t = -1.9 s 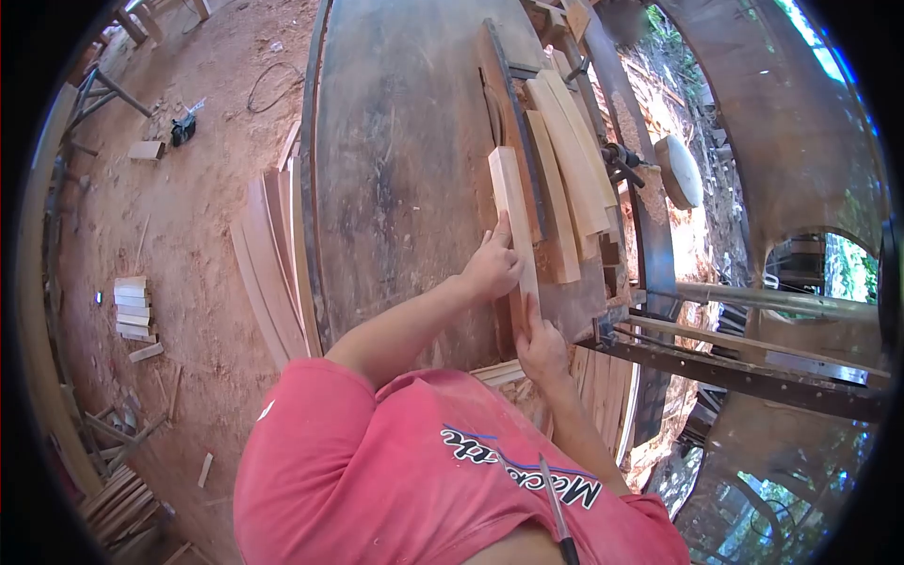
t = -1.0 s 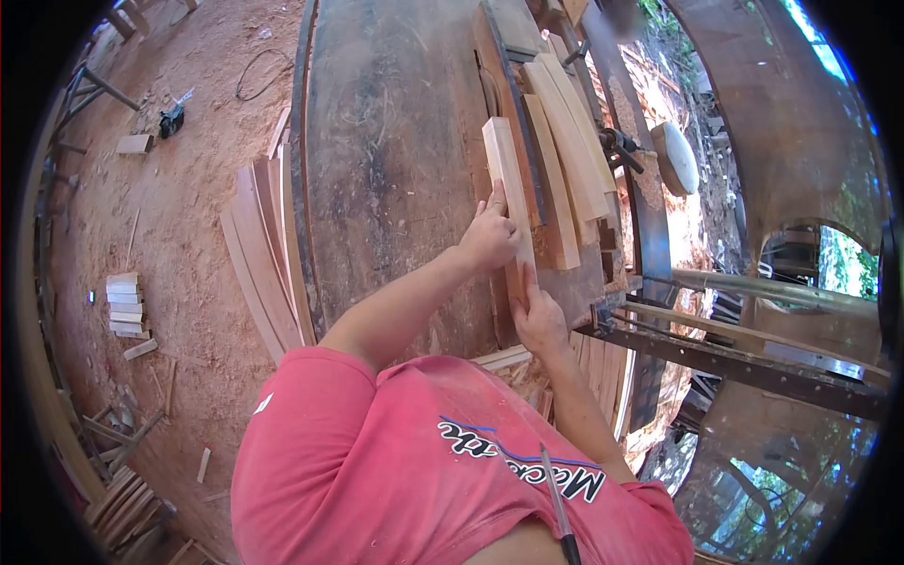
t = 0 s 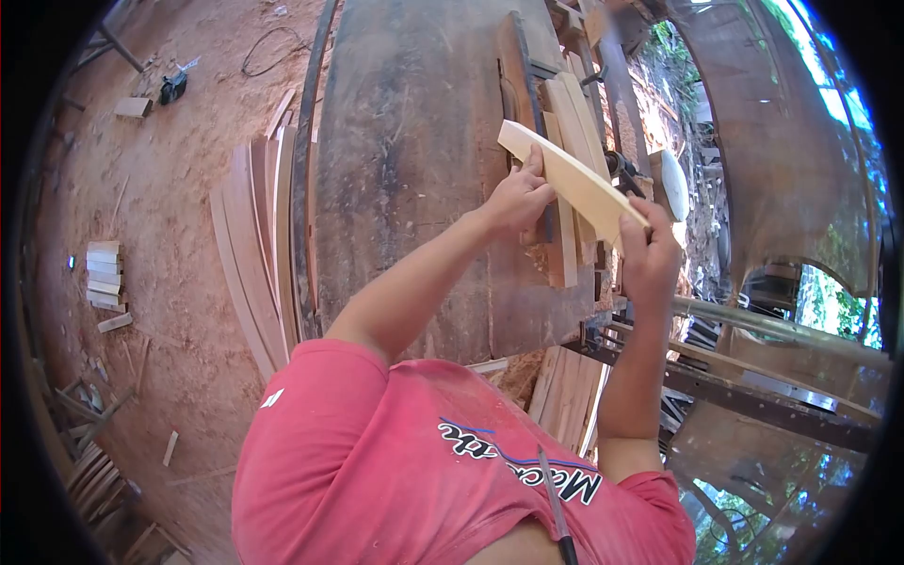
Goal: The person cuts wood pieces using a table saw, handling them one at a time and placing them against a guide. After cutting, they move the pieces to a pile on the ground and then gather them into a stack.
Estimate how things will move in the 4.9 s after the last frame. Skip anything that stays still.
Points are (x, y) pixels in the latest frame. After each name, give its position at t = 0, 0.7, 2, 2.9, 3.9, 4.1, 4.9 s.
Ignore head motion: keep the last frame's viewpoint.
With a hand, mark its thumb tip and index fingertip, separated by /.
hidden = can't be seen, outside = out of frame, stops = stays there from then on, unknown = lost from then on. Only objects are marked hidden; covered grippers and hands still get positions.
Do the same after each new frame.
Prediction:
light wooden piece with notched end: (573, 181) (581, 111) (589, 266) (521, 250) (520, 226) (521, 227) (569, 180)
left hand: (550, 191)/(544, 205) (563, 149)/(566, 165) (598, 299)/(594, 291) (525, 263)/(514, 265) (524, 236)/(515, 237) unknown
right hand: (631, 217)/(635, 202) (646, 75)/(644, 85) (554, 367)/(576, 342) (515, 344)/(533, 310) (516, 317)/(532, 283) (516, 316)/(532, 281) (629, 213)/(631, 202)

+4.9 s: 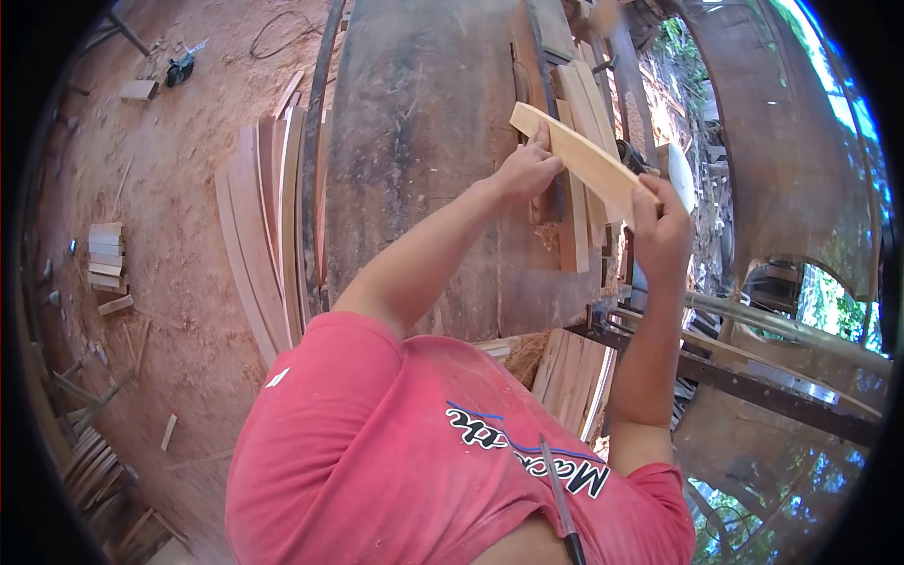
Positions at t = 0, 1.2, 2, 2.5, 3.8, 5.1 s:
light wooden piece with notched end: (582, 158) (595, 97) (532, 250) (507, 271) (486, 412) hidden
curved tan wooden piece: (573, 195) (573, 195) (573, 195) (573, 195) (573, 195) (570, 315)
left hand: (558, 164)/(555, 167) (571, 130)/(567, 131) (539, 273)/(515, 261) (488, 293)/(513, 280) (533, 308)/(518, 306) (511, 277)/(494, 280)
right hand: (642, 189)/(643, 180) (655, 67)/(655, 79) (548, 326)/(531, 323) (548, 354)/(533, 346) (484, 423)/(481, 426) (527, 374)/(538, 357)

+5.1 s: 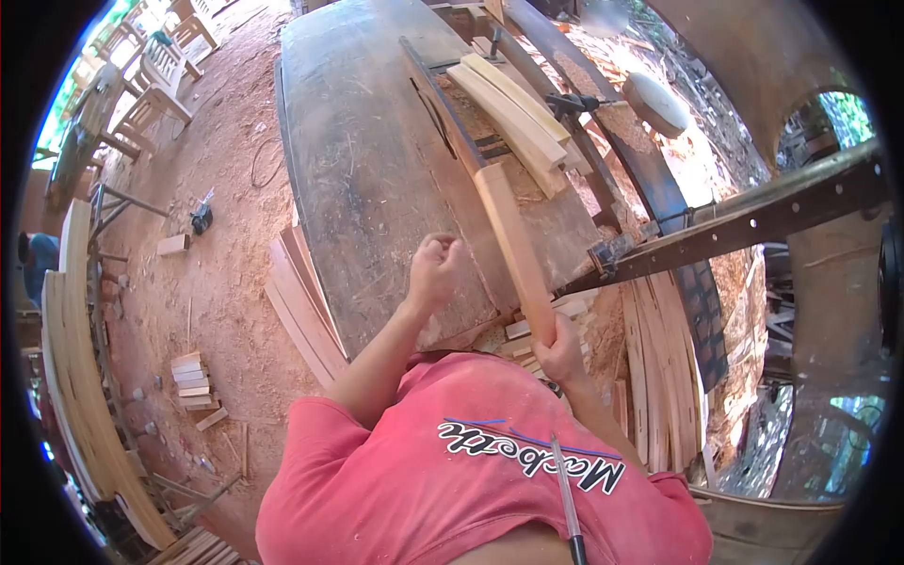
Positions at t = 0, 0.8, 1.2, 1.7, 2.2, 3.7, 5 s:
curved tan wooden piece: (517, 251) (491, 211) (487, 193) (487, 189) (487, 182) (497, 86) (494, 219)
left hand: (465, 250)/(459, 261) (483, 208)/(481, 217) (477, 195)/(476, 206) (474, 188)/(474, 198) (467, 178)/(471, 191) (450, 121)/(466, 128) (493, 230)/(483, 235)
right hand: (535, 338)/(542, 317) (507, 289)/(510, 245) (500, 274)/(503, 231) (495, 264)/(499, 223) (495, 249)/(499, 210) (463, 34)/(480, 35) (505, 295)/(522, 261)

